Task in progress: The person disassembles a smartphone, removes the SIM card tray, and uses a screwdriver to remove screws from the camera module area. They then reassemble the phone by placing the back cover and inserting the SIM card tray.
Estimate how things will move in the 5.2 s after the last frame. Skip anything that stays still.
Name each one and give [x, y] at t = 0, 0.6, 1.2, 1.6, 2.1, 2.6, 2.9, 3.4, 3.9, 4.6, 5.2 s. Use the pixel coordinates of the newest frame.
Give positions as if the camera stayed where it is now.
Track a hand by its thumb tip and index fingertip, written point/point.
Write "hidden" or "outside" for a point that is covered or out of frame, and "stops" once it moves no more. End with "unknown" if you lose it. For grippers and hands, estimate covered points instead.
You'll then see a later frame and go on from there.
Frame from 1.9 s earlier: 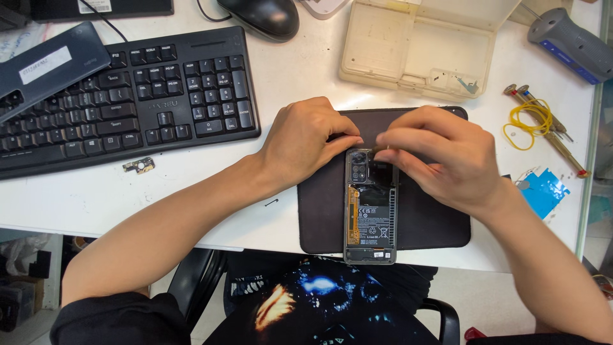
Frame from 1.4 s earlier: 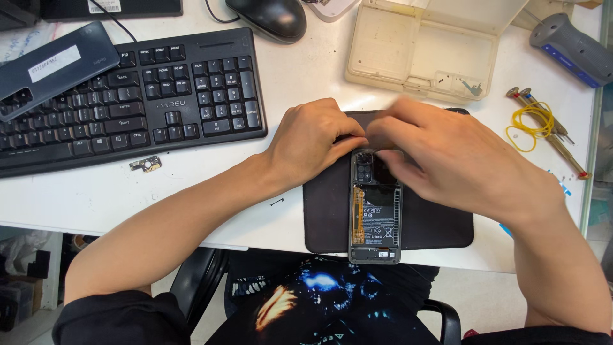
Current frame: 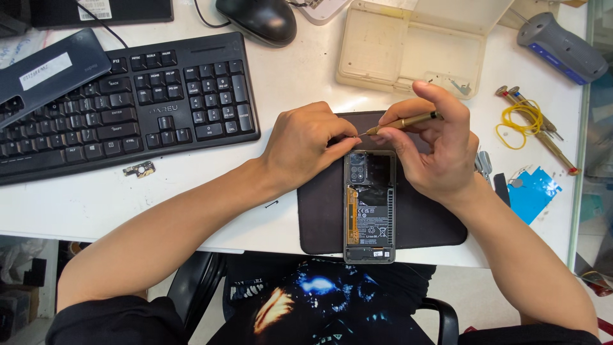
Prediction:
gold precision screwdriver with black cap: [404, 123] [403, 121] [406, 123] [384, 138] [371, 146] hidden hidden hidden [436, 118] [392, 122] [400, 116]
left hand: [356, 143]/[353, 138] [357, 143]/[352, 138] [356, 143]/[351, 139] [349, 130]/[344, 127] [349, 131]/[344, 127] [344, 131]/[339, 128] [346, 131]/[344, 125] [346, 130]/[343, 122] [350, 133]/[345, 127] stops
right hand: [386, 131]/[420, 87] [384, 129]/[412, 87] [388, 132]/[422, 90] [368, 145]/[388, 109] [356, 154]/[367, 123] [351, 153]/[352, 132] [350, 156]/[356, 140] [354, 157]/[347, 142] [398, 127]/[438, 79] [376, 126]/[400, 94] [386, 121]/[413, 83]

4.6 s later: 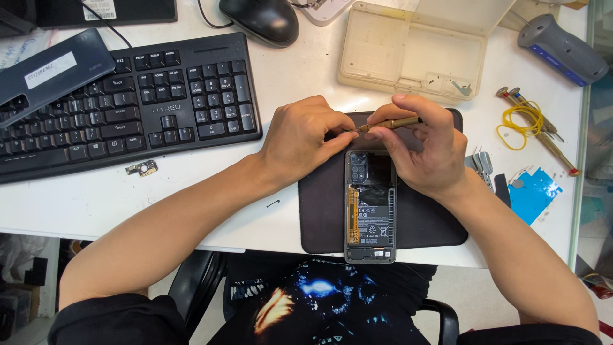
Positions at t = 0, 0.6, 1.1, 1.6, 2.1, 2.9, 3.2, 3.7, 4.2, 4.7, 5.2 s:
gold precision screwdriver with black cap: [393, 124] [401, 118] [409, 112] [406, 110] [405, 112] [404, 175] [402, 174] [392, 178] [381, 183] hidden hidden
right hand: [377, 128]/[401, 96] [387, 123]/[413, 86] [399, 114]/[427, 82] [396, 114]/[420, 81] [395, 114]/[420, 81] [389, 177]/[416, 147] [389, 178]/[413, 150] [393, 194]/[384, 180] [375, 197]/[365, 162] [374, 192]/[376, 169] [373, 190]/[383, 177]

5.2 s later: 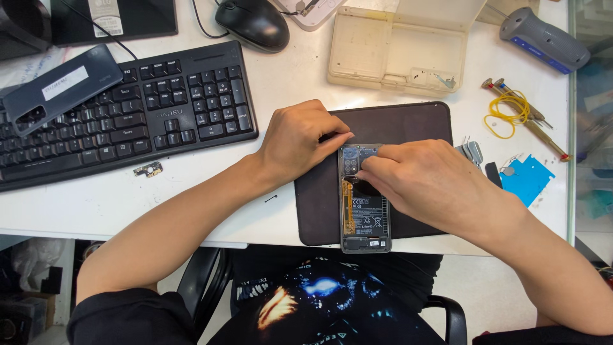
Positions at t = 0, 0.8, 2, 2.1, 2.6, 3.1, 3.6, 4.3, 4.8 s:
gold precision screwdriver with black cap: hidden [386, 128] [392, 125] [392, 129] [366, 164] [354, 164] hidden hidden hidden
right hand: [365, 181]/[373, 168] [373, 135]/[398, 95] [380, 130]/[403, 90] [381, 134]/[408, 94] [353, 173]/[366, 138] [349, 183]/[342, 165] [341, 181]/[332, 159] [342, 183]/[338, 170] [341, 180]/[348, 170]

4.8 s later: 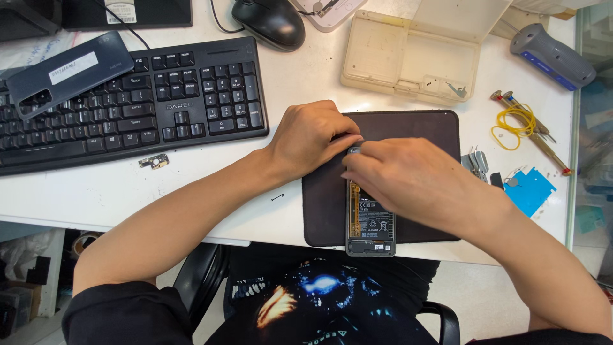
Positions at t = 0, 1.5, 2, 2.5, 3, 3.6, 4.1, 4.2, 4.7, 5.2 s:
gold precision screwdriver with black cap: hidden [416, 147] [408, 145] [409, 145] [411, 146] [411, 144] [412, 146] [421, 153] [426, 178] [410, 182]
left hand: [356, 141]/[351, 136] [368, 157]/[363, 148] [367, 160]/[361, 152] [366, 159]/[362, 150] [366, 156]/[360, 151] [365, 156]/[360, 151] [366, 158]/[361, 152] [366, 157]/[361, 151] [365, 147]/[362, 142] [363, 149]/[360, 145]
right hand: [353, 183]/[360, 173] [399, 153]/[444, 117] [392, 149]/[428, 115] [395, 149]/[431, 115] [396, 150]/[434, 116] [396, 148]/[433, 114] [398, 151]/[435, 120] [408, 156]/[447, 128] [415, 182]/[444, 154] [403, 187]/[421, 165]

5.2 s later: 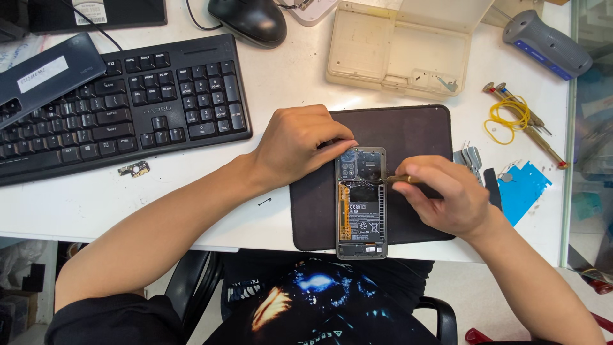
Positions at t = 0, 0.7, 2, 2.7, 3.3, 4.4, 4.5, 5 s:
gold precision screwdriver with black cap: [399, 178] hidden hidden [408, 143] [409, 142] [407, 141] [407, 140] [424, 145]
left hand: [351, 146]/[348, 142] [351, 147]/[346, 142] [354, 148]/[351, 142] [360, 157]/[354, 149] stops
right hand: [393, 183]/[410, 160] [413, 202]/[383, 191] [395, 189]/[371, 156] [395, 150]/[432, 108] [396, 147]/[432, 105] [396, 145]/[429, 104] [395, 144]/[429, 103] [409, 150]/[450, 110]

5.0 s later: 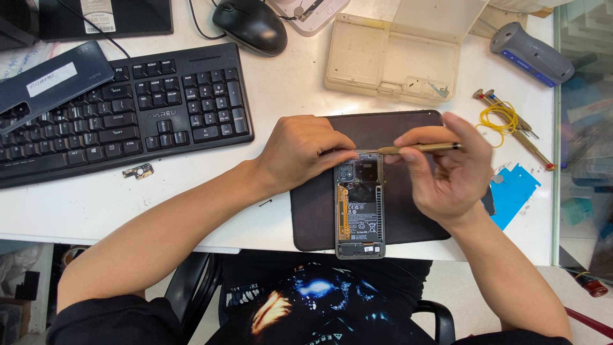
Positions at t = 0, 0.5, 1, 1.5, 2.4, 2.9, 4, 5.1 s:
gold precision screwdriver with black cap: [420, 149] [412, 149] [410, 148] [409, 147] [406, 144] [405, 143] hidden [398, 147]
left hand: [355, 159]/[348, 151] [348, 140]/[347, 136] [348, 141]/[344, 139] [349, 142]/[345, 138] [347, 143]/[345, 136] [346, 144]/[344, 138] [346, 142]/[343, 136] [354, 165]/[345, 152]
right hand: [405, 153]/[444, 115] [402, 148]/[422, 118] [395, 148]/[414, 119] [395, 148]/[414, 121] [402, 162]/[381, 153] [392, 156]/[382, 127] [385, 154]/[376, 125] [384, 152]/[424, 111]

